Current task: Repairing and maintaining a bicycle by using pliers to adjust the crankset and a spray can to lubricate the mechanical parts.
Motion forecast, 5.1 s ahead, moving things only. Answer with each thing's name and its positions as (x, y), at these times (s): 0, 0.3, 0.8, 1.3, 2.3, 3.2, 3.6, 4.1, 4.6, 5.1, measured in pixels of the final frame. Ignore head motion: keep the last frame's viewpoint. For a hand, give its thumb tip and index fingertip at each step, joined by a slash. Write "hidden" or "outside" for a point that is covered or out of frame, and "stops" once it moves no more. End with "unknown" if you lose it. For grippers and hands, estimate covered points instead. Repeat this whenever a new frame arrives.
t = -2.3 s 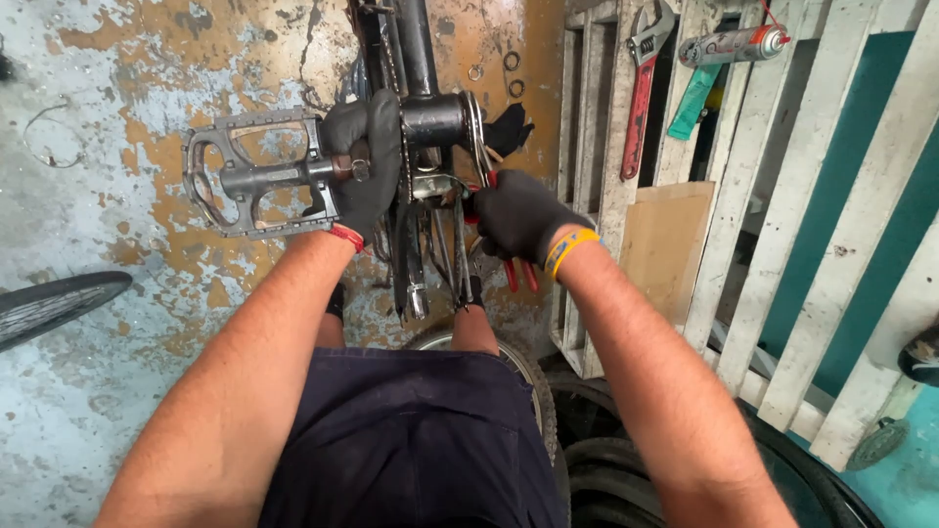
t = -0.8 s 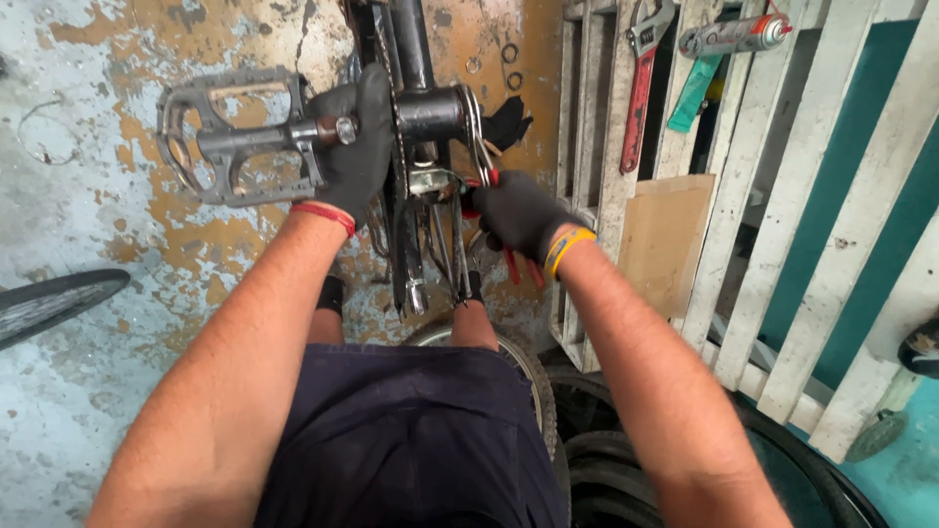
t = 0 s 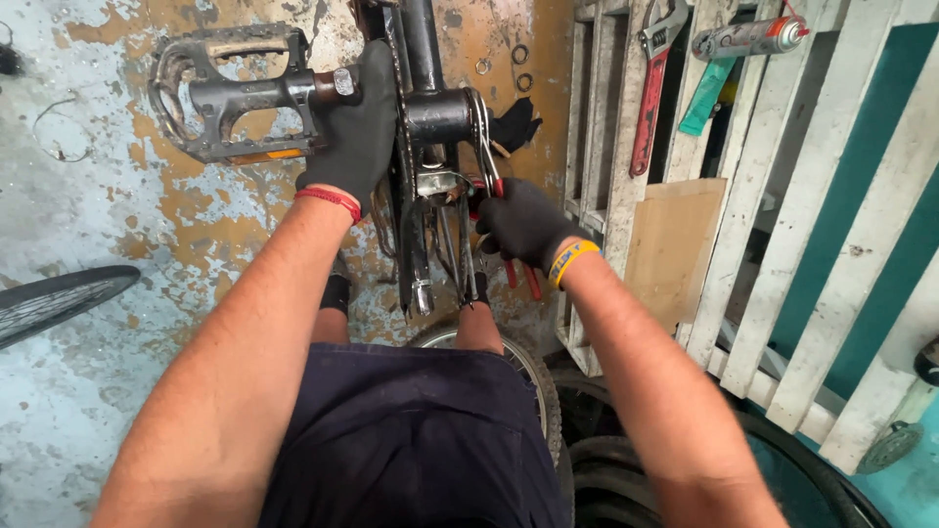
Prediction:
bicycle crankset with metal pedal: (337, 88) (339, 91) (339, 116) (341, 134) (346, 151) (379, 221) (381, 219) stops
left hand: (322, 85)/(375, 65) (312, 99)/(366, 62) (351, 79)/(375, 74) (374, 74)/(384, 111) (378, 85)/(378, 146) (399, 202)/(375, 162) (335, 233)/(335, 221) (328, 215)/(330, 252) (363, 290)/(326, 248) (359, 234)/(343, 239)
right hand: (485, 203)/(474, 223) (485, 205)/(482, 223) (462, 205)/(463, 200) (478, 219)/(481, 229) (478, 202)/(482, 225) (483, 217)/(484, 226) (475, 222)/(473, 220) (479, 219)/(477, 206) (484, 214)/(484, 194) (480, 214)/(475, 202)

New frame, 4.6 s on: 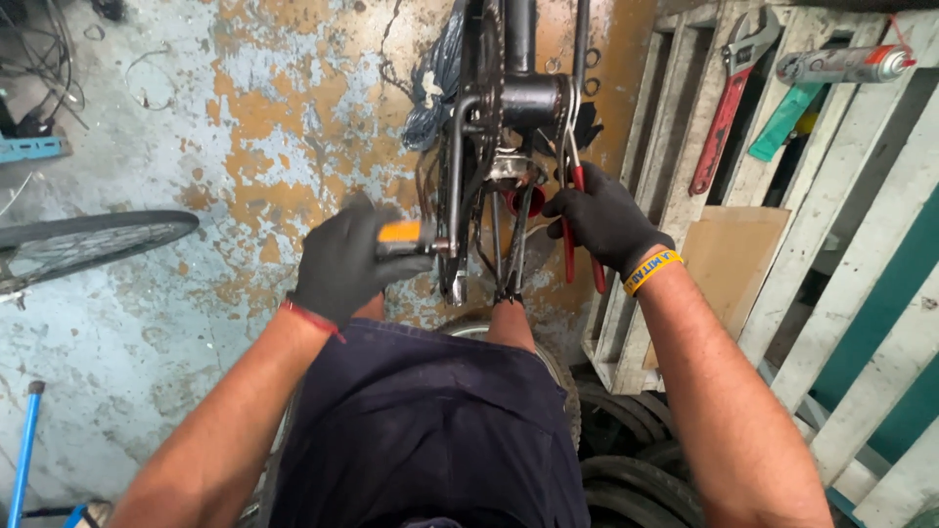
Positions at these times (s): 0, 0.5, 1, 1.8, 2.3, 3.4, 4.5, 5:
left hand: (426, 259)/(395, 214) (428, 205)/(408, 210) (471, 246)/(429, 228) (455, 249)/(428, 218) (458, 244)/(427, 218) (446, 246)/(427, 228) stops
right hand: (554, 201)/(554, 183) (551, 201)/(545, 190) (546, 194)/(538, 203) (552, 191)/(549, 201) (533, 219)/(533, 220) (529, 216)/(535, 231) (544, 222)/(542, 233) (535, 209)/(538, 222)

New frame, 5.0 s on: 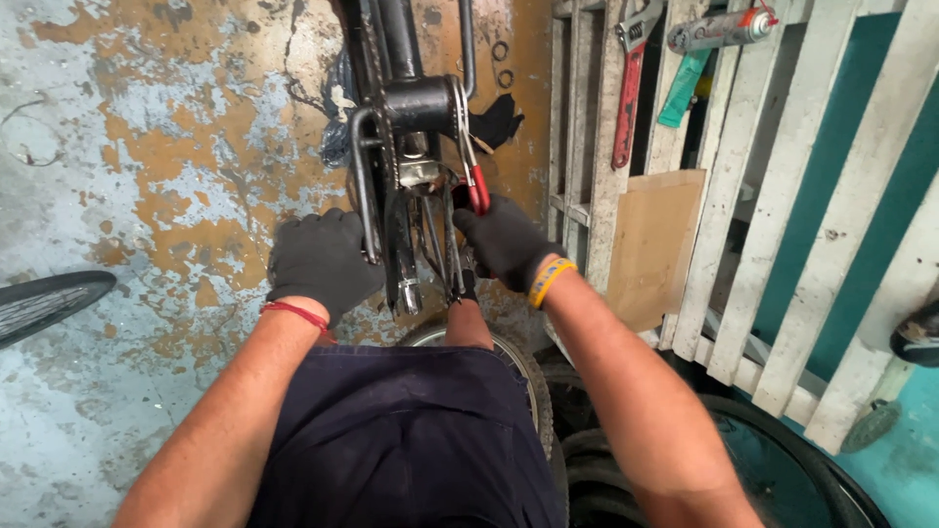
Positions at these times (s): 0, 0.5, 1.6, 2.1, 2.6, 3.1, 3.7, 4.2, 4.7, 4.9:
left hand: (378, 265)/(355, 253) (376, 273)/(356, 262) (374, 265)/(354, 256) (376, 263)/(350, 252) (377, 257)/(352, 239) (365, 248)/(351, 236) (365, 242)/(352, 230) (369, 243)/(357, 231) stops
right hand: (452, 214)/(460, 225) (454, 212)/(459, 217) (452, 209)/(460, 214) (452, 212)/(455, 217) (453, 212)/(462, 225) (458, 215)/(464, 226) (449, 218)/(459, 230) (457, 236)/(460, 218) (462, 225)/(466, 209) (465, 225)/(469, 209)

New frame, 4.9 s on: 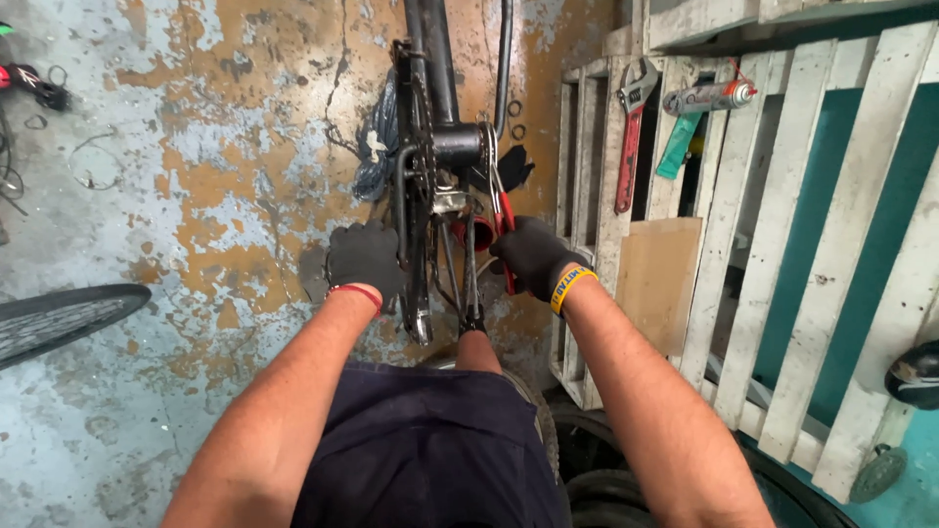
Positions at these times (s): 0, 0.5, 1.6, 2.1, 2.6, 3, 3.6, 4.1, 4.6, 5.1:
red-handled slip-joint pliers: (499, 198) (497, 199) (492, 198) (489, 198) (488, 201) (482, 202) (485, 206) (491, 201) (513, 218) (529, 210)
left hand: (401, 268)/(390, 257) (401, 267)/(389, 258) (395, 265)/(385, 258) (396, 270)/(387, 264) (387, 277)/(381, 270) (383, 278)/(378, 270) (387, 277)/(378, 263) (387, 270)/(379, 256) (385, 279)/(379, 268) (413, 297)/(378, 267)
right hand: (491, 247)/(493, 235) (491, 249)/(493, 241) (475, 241)/(484, 254) (470, 242)/(481, 248) (470, 243)/(477, 247) (464, 243)/(472, 250) (469, 249)/(468, 250) (481, 250)/(479, 253) (502, 275)/(500, 276) (516, 272)/(512, 255)

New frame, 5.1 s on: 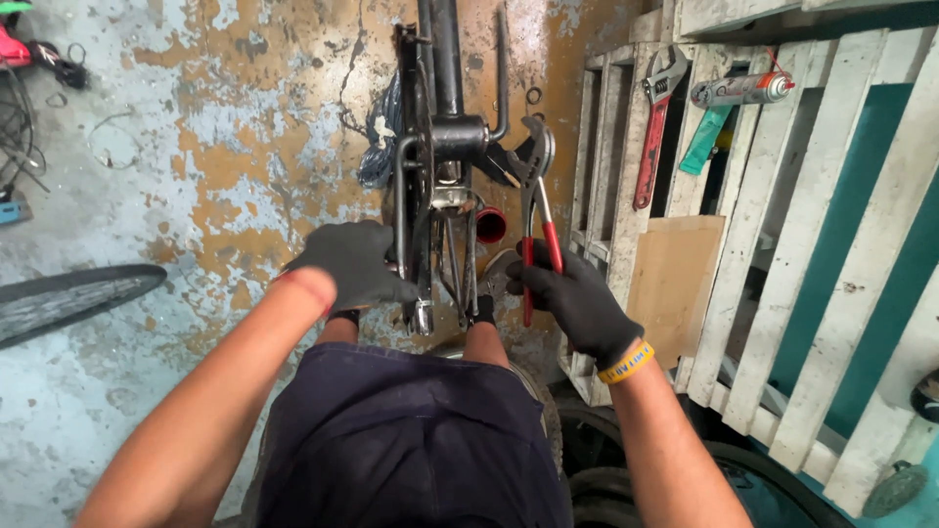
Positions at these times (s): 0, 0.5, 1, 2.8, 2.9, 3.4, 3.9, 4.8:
red-handled slip-joint pliers: (537, 208) (552, 213) (557, 203) (514, 245) (526, 241) (506, 228) (494, 202) (493, 199)
bicycle crankset with metal pedal: (401, 214) (401, 213) (388, 72) hidden (363, 132) (391, 201) stops
left hand: (416, 293)/(381, 260) (387, 284)/(383, 228) (378, 43)/(323, 1) unknown
right hand: (520, 273)/(518, 254) (536, 276)/(519, 252) (518, 272)/(512, 239) (495, 305)/(482, 286) (503, 298)/(488, 281) (494, 276)/(495, 257) (484, 248)/(488, 221) (475, 239)/(483, 226)

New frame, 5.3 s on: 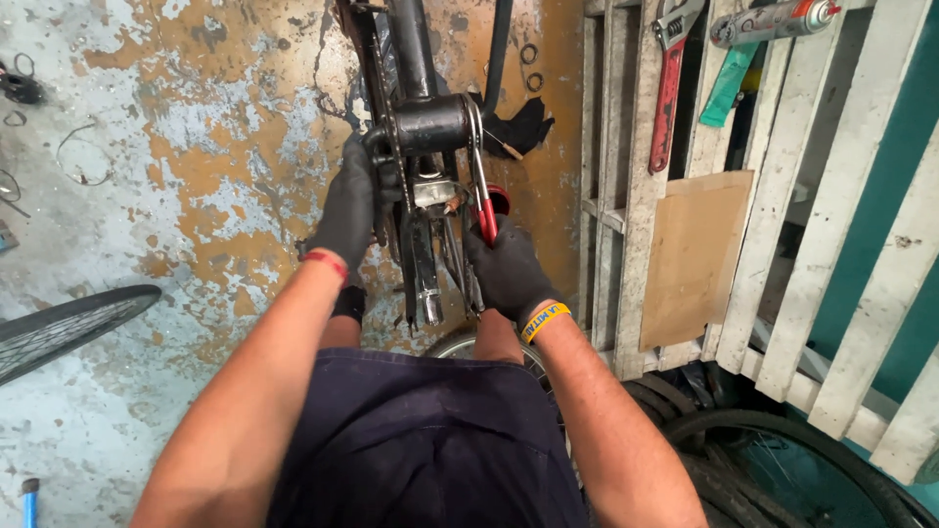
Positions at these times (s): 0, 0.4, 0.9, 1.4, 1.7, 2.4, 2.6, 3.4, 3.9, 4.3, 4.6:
red-handled slip-joint pliers: (481, 188) (479, 186) (481, 187) (488, 186) (482, 186) (518, 241) (523, 235) (526, 235) (515, 252) (486, 257) (501, 241)
bicycle crankset with metal pedal: (379, 188) (382, 188) (381, 188) (388, 187) (383, 185) (372, 210) (372, 212) (306, 44) (373, 176) (340, 53) (377, 225)
left hand: (349, 146)/(385, 167) (362, 135)/(395, 164) (337, 132)/(384, 162) (380, 147)/(361, 135) (379, 149)/(367, 138) (396, 265)/(370, 240) (389, 288)/(360, 224) outside (282, 139)/(309, 179) outside (291, 242)/(322, 266)
right hand: (467, 234)/(475, 235) (473, 231)/(479, 236) (470, 233)/(477, 239) (472, 234)/(482, 238) (470, 237)/(476, 245) (510, 294)/(496, 298) (509, 292)/(492, 277) (496, 303)/(488, 271) (496, 317)/(491, 279) (470, 325)/(469, 284) (486, 306)/(478, 275)

